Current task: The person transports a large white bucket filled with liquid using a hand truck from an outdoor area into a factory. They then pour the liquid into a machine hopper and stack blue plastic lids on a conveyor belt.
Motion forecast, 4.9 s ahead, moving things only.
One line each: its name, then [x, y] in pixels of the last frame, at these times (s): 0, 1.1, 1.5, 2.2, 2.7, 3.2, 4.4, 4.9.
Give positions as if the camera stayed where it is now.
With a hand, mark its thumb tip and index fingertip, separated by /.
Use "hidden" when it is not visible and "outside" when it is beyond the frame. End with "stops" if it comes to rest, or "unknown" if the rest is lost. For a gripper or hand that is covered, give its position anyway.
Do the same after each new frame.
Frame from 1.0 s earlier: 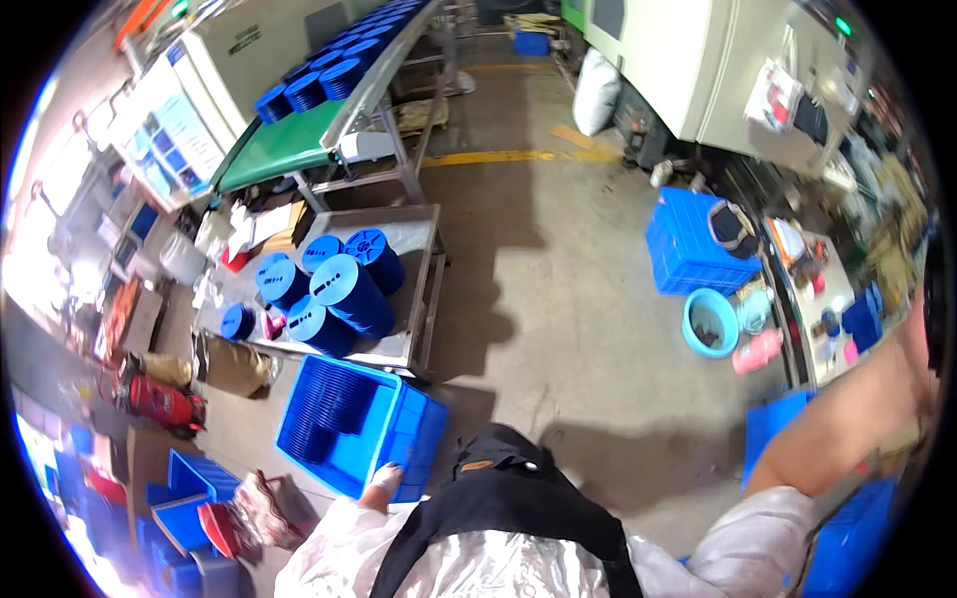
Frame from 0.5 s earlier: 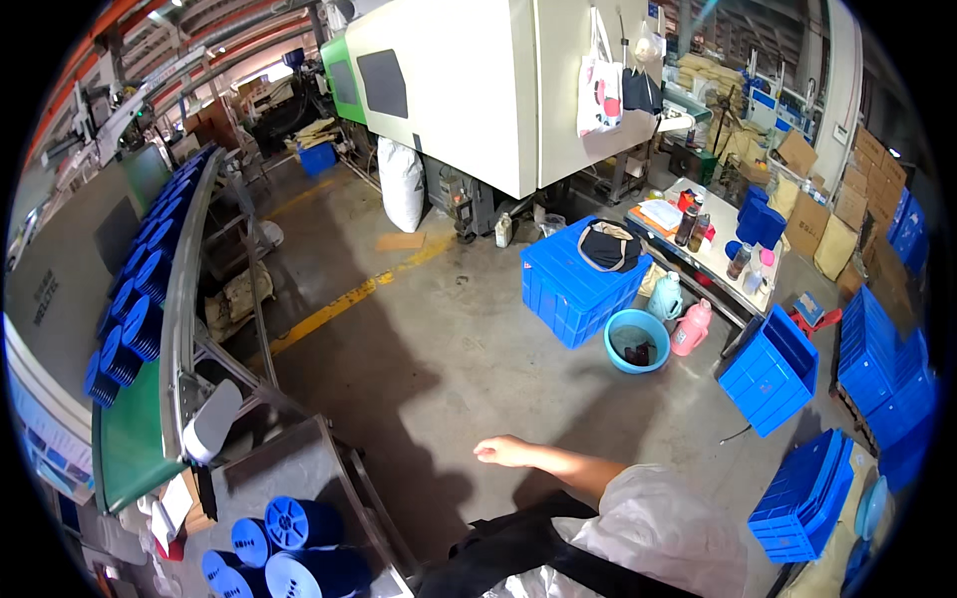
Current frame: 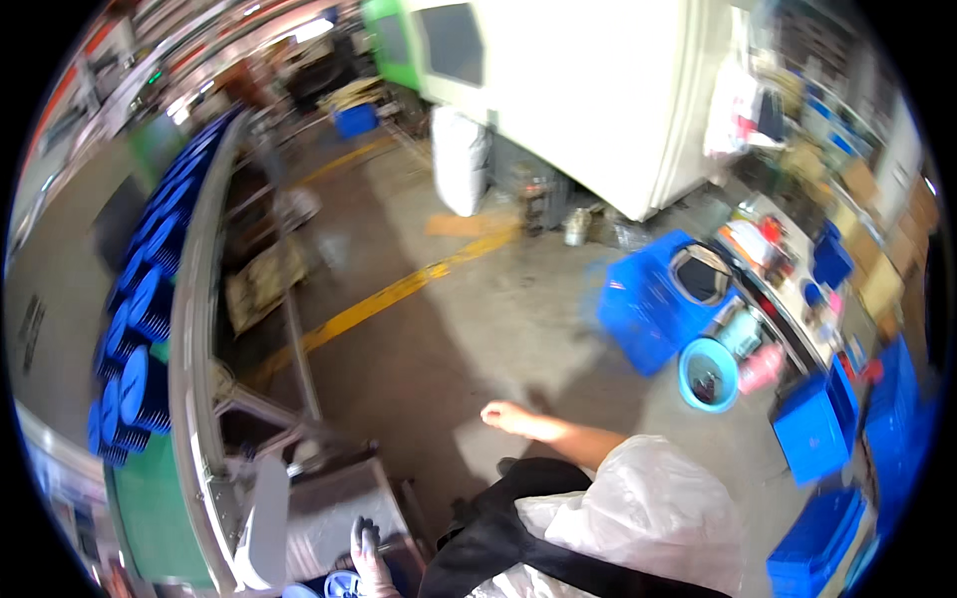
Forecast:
stack of blue plastic lids: [145, 392] [158, 380] [133, 371] [140, 266] [145, 274] [143, 274] [74, 366] [78, 382]
stack of blue plastic lids: [151, 305] [151, 305] [151, 305] [151, 305] [151, 305] [165, 278] [102, 373] [116, 393]
left hand: [363, 531]/[357, 517] [147, 422]/[155, 411] [130, 428]/[136, 413] [111, 299]/[123, 302] [134, 314]/[146, 322] [137, 310]/[150, 308] [65, 392]/[82, 399] [99, 426]/[113, 433]
right hand: [486, 418]/[484, 416] [154, 332]/[162, 357] [140, 325]/[139, 341] [145, 215]/[147, 239] [158, 224]/[161, 247] [161, 240]/[162, 266] [84, 325]/[92, 355] unknown

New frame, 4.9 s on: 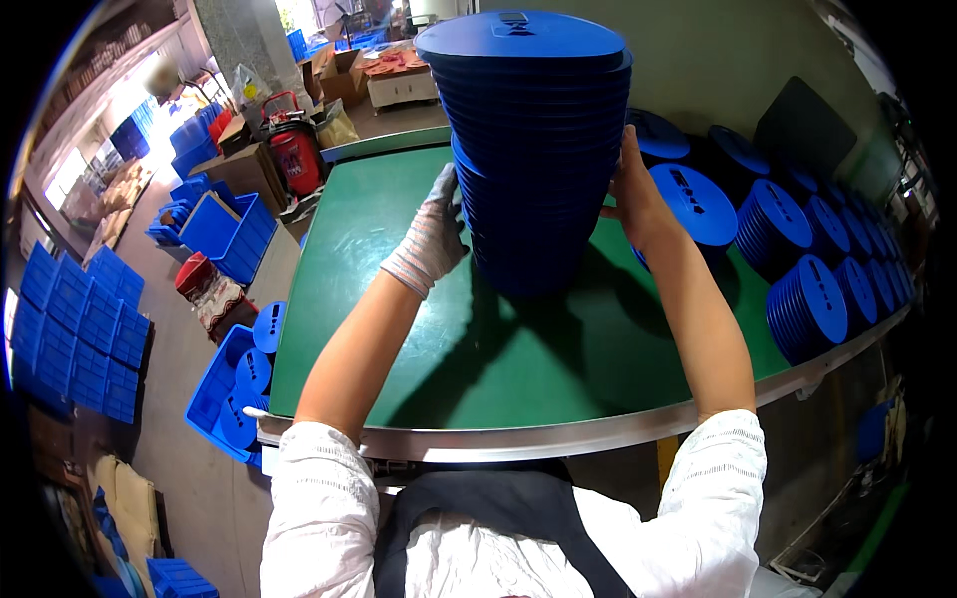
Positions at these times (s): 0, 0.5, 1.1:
left hand: [450, 162]/[468, 170] [449, 182]/[484, 185] [457, 182]/[483, 191]

